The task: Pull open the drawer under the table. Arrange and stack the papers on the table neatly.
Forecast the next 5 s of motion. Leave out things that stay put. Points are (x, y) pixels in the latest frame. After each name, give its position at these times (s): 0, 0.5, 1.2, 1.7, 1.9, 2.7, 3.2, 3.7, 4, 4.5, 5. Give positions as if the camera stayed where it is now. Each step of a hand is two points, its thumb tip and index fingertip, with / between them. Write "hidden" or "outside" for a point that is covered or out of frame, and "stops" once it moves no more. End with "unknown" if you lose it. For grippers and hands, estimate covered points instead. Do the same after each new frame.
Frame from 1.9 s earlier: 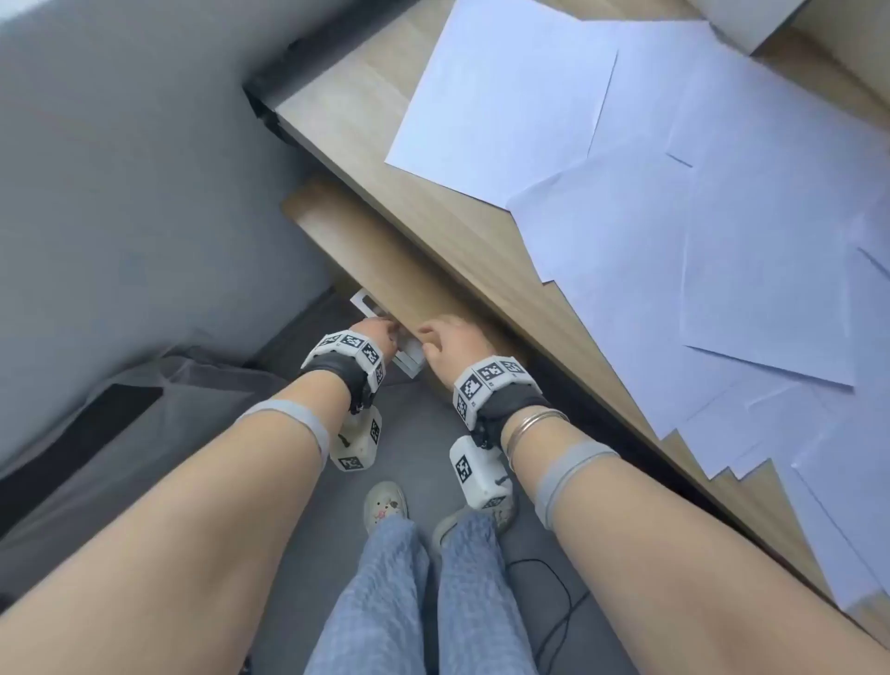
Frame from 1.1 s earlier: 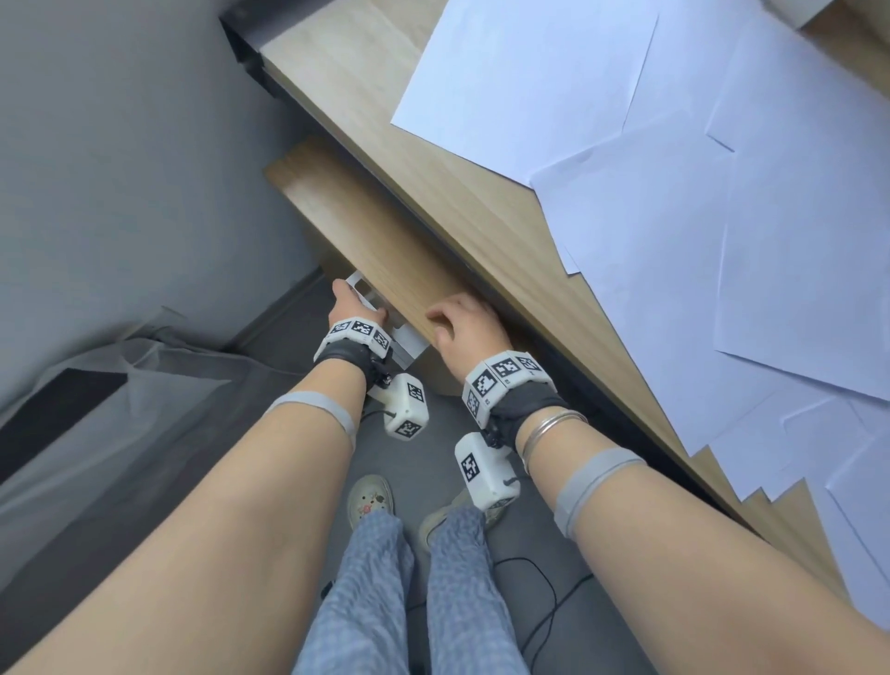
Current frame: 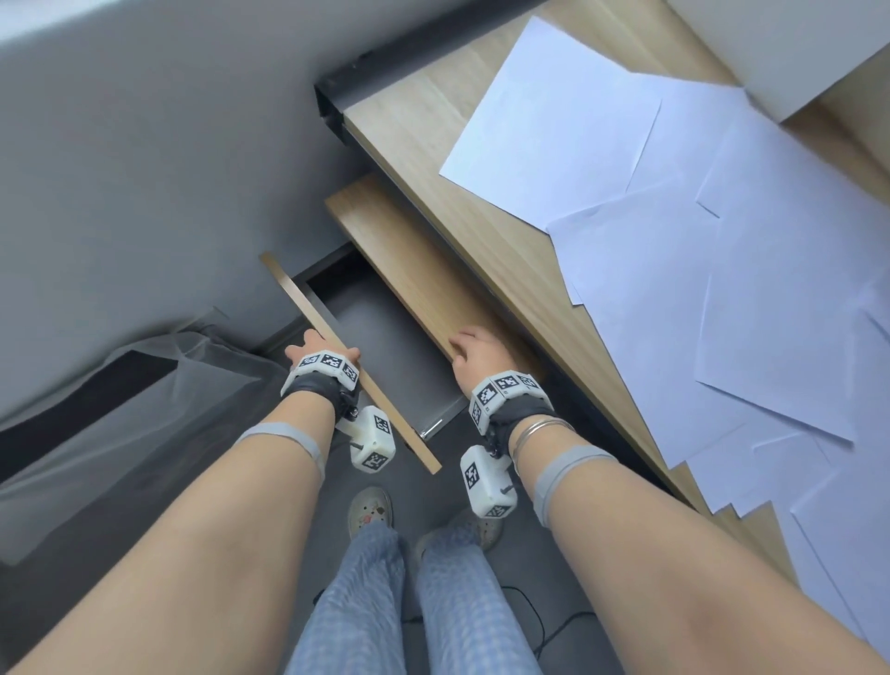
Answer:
wood-front drawer with gray interior: (382, 351) (323, 388) (267, 433) (286, 462) (286, 462) hidden hidden hidden hidden hidden hidden
white paper sheet, growing into a stack: (786, 278) (786, 278) (786, 278) (786, 278) (786, 278) (786, 278) (817, 298) (888, 286) outside (836, 311) (822, 295)
left hand: (352, 358)/(322, 350) (278, 415)/(239, 357) (197, 459)/(166, 408) (233, 404)/(231, 379) (307, 339)/(313, 326) (722, 245)/(706, 248) (741, 257)/(723, 260) (792, 234)/(754, 193) (830, 257)/(821, 245) (773, 255)/(781, 244) (762, 241)/(769, 233)
right hand: (462, 354)/(449, 338) (455, 366)/(449, 341) (456, 368)/(446, 346) (450, 350)/(438, 345) (483, 315)/(461, 320) (842, 318)/(811, 314) (848, 323)/(868, 310) outside outside outside outside

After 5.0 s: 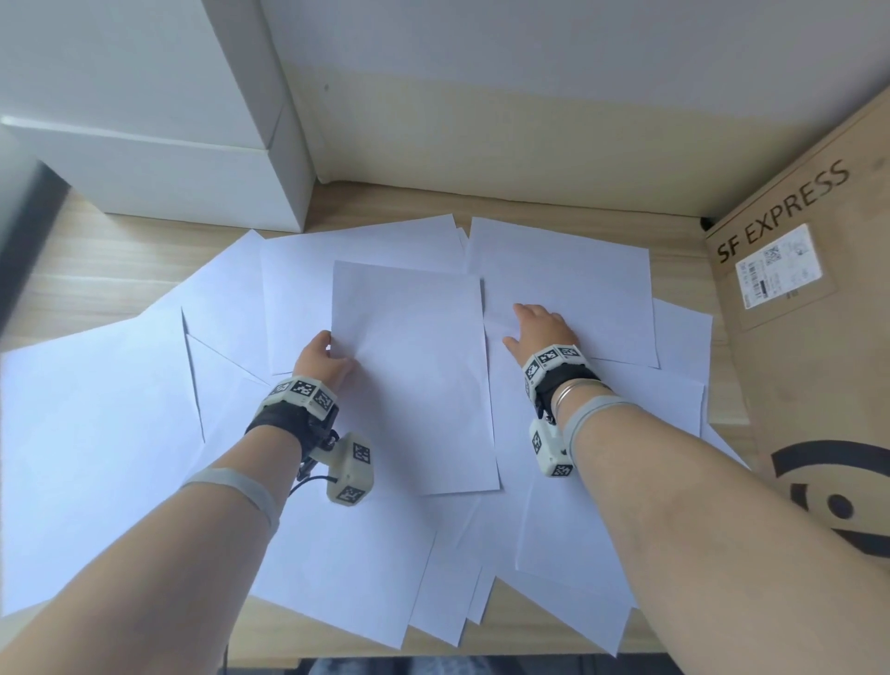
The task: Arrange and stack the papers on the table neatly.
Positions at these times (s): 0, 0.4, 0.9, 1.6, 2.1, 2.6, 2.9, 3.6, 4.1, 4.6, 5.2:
white paper sheet, growing into a stack: (412, 376) (410, 380) (402, 383) (402, 382) (399, 385) (397, 398) (378, 413) (412, 406) (438, 402) (455, 420) (457, 424)
white paper sheet: (563, 290) (563, 290) (563, 290) (561, 301) (546, 338) (482, 385) (447, 387) (431, 403) (443, 402) (461, 422) (463, 426)
white paper sheet: (647, 411) (647, 411) (647, 411) (647, 411) (647, 411) (647, 411) (647, 411) (647, 411) (647, 411) (647, 411) (616, 485)
left hand: (346, 363)/(347, 351) (344, 366)/(344, 354) (336, 371)/(337, 357) (338, 370)/(334, 361) (332, 375)/(328, 364) (350, 388)/(351, 377) (354, 389)/(354, 380) (367, 365)/(359, 376) (380, 385)/(379, 370) (398, 395)/(393, 387) (406, 395)/(394, 388)
right hand: (510, 333)/(519, 302) (531, 345)/(515, 313) (502, 345)/(511, 307) (529, 338)/(510, 309) (537, 323)/(524, 305) (451, 346)/(451, 344) (459, 353)/(468, 347) (489, 394)/(523, 370) (568, 412)/(582, 400) (610, 461)/(693, 456) (684, 463)/(689, 459)

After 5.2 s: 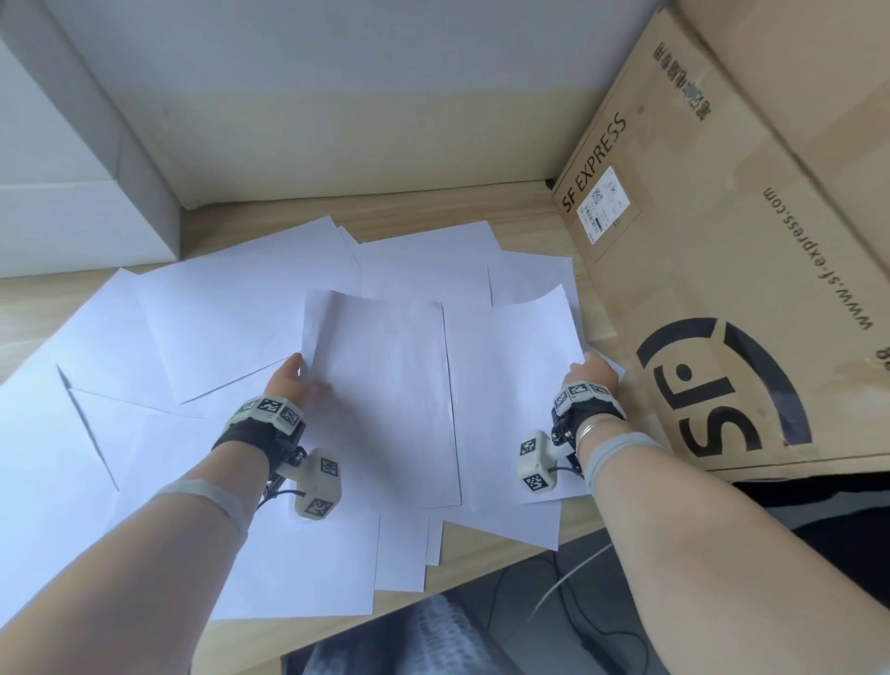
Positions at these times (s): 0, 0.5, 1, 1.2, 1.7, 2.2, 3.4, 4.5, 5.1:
white paper sheet, growing into a stack: (380, 399) (349, 402) (349, 404) (352, 396) (356, 385) (355, 391) (333, 404) (269, 407) (274, 405)
white paper sheet: (512, 397) (437, 386) (334, 401) (342, 398) (354, 379) (357, 386) hidden hidden hidden
white paper sheet: (445, 285) (445, 285) (445, 285) (445, 285) (445, 285) (456, 315) (326, 389) (252, 401) hidden
left hand: (323, 385)/(309, 379) (308, 390)/(302, 370) (312, 384)/(298, 371) (304, 384)/(300, 366) (302, 374)/(296, 357) (297, 382)/(287, 366) (285, 388)/(275, 370) (196, 412)/(182, 396) (203, 408)/(188, 393)
right hand: (571, 374)/(577, 371) (518, 342)/(515, 350) (425, 369)/(425, 367) (432, 361)/(431, 354) (454, 361)/(495, 325) (528, 323)/(528, 320) (416, 377)/(415, 376) (335, 317)/(358, 266) (336, 317)/(365, 274)

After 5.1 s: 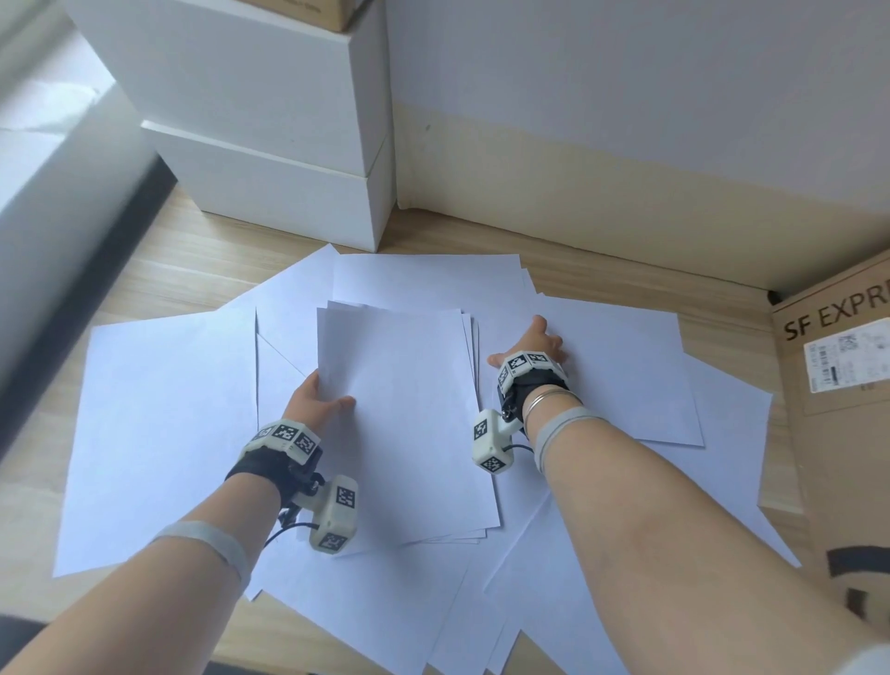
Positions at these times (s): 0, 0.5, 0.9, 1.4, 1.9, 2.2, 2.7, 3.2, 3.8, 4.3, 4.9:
white paper sheet, growing into a stack: (403, 422) (403, 424) (404, 423) (415, 422) (464, 424) (473, 416) (470, 403) (476, 401) (472, 404) (469, 424) (469, 456)
white paper sheet: (431, 295) (431, 295) (437, 292) (506, 323) (590, 377) (589, 378) (579, 379) (581, 378) (590, 377) (618, 360) (661, 356)
white paper sheet: (616, 366) (616, 366) (616, 366) (616, 366) (616, 366) (616, 366) (616, 366) (649, 366) (661, 363) (693, 393) (699, 457)
left hand: (348, 401)/(339, 378) (350, 402)/(341, 378) (350, 402)/(342, 379) (366, 396)/(359, 373) (419, 391)/(416, 366) (427, 385)/(425, 362) (421, 381)/(420, 356) (438, 376)/(429, 353) (426, 378)/(420, 355) (422, 392)/(417, 370) (422, 422)/(415, 396)
right hand: (491, 361)/(533, 327) (498, 357)/(534, 339) (500, 358)/(528, 330) (564, 376)/(563, 383) (669, 416)/(682, 407) (605, 372)/(604, 350) (558, 359)/(556, 310) (593, 338)/(589, 317) (604, 327)/(602, 320) (693, 313)/(663, 286) (776, 358)/(776, 338)

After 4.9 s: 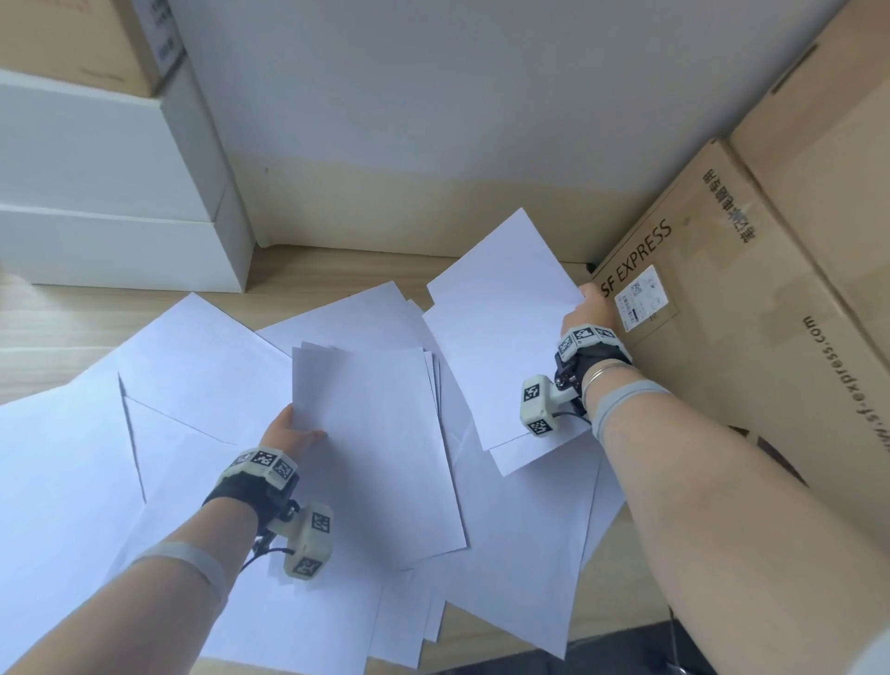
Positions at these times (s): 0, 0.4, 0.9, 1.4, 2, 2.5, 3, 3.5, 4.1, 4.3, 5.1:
white paper sheet, growing into a stack: (373, 457) (363, 462) (361, 465) (383, 449) (395, 454) (396, 458) (395, 459) (389, 460) (365, 453) (371, 453) (393, 416)
white paper sheet: (508, 327) (461, 371) (369, 455) (386, 444) hidden hidden hidden hidden hidden hidden hidden
white paper sheet: (512, 383) (460, 414) (371, 468) hidden hidden hidden hidden hidden hidden hidden hidden
white paper sheet: (521, 536) (521, 536) (521, 536) (521, 536) (521, 536) (521, 536) (524, 514) (542, 469) (462, 446) (415, 455) (396, 417)
left hand: (320, 437)/(310, 416) (316, 444)/(308, 424) (327, 437)/(310, 421) (340, 429)/(333, 405) (352, 430)/(348, 410) (354, 433)/(348, 412) (355, 435)/(350, 413) (347, 433)/(341, 411) (333, 427)/(335, 409) (326, 424)/(333, 411) (349, 390)/(346, 371)
right hand: (581, 309)/(580, 294) (539, 357)/(528, 355) (445, 441)/(444, 438) (543, 464)/(564, 449) (535, 478)/(602, 460) (543, 480)/(609, 463) (563, 481)/(597, 469) (615, 419)/(611, 408) (530, 387)/(522, 379) (483, 399)/(474, 392) (529, 360)/(531, 344)

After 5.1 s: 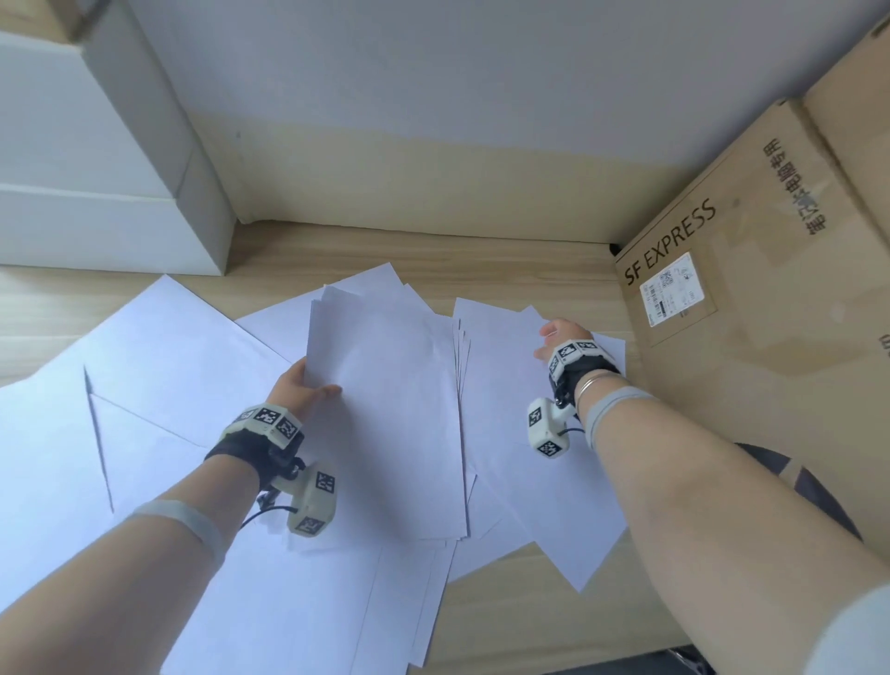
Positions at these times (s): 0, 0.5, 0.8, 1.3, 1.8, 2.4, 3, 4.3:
white paper sheet, growing into a stack: (385, 418) (389, 406) (389, 406) (390, 415) (387, 445) (388, 454) (387, 455) (381, 464)
white paper sheet: (528, 387) (541, 351) (551, 354) (570, 388) (570, 462) (566, 473) (559, 480) (392, 530)
left hand: (335, 390)/(334, 367) (336, 383)/(336, 362) (340, 384)/(334, 364) (339, 387)/(334, 367) (339, 415)/(334, 394) (338, 423)/(335, 401) (339, 423)/(334, 401) (335, 431)/(320, 410)
right hand: (538, 355)/(542, 337) (535, 359)/(549, 313) (533, 362)/(557, 329) (573, 364)/(589, 352) (566, 425)/(600, 396) (581, 420)/(596, 397) (566, 428)/(587, 399) (470, 438)/(476, 411)

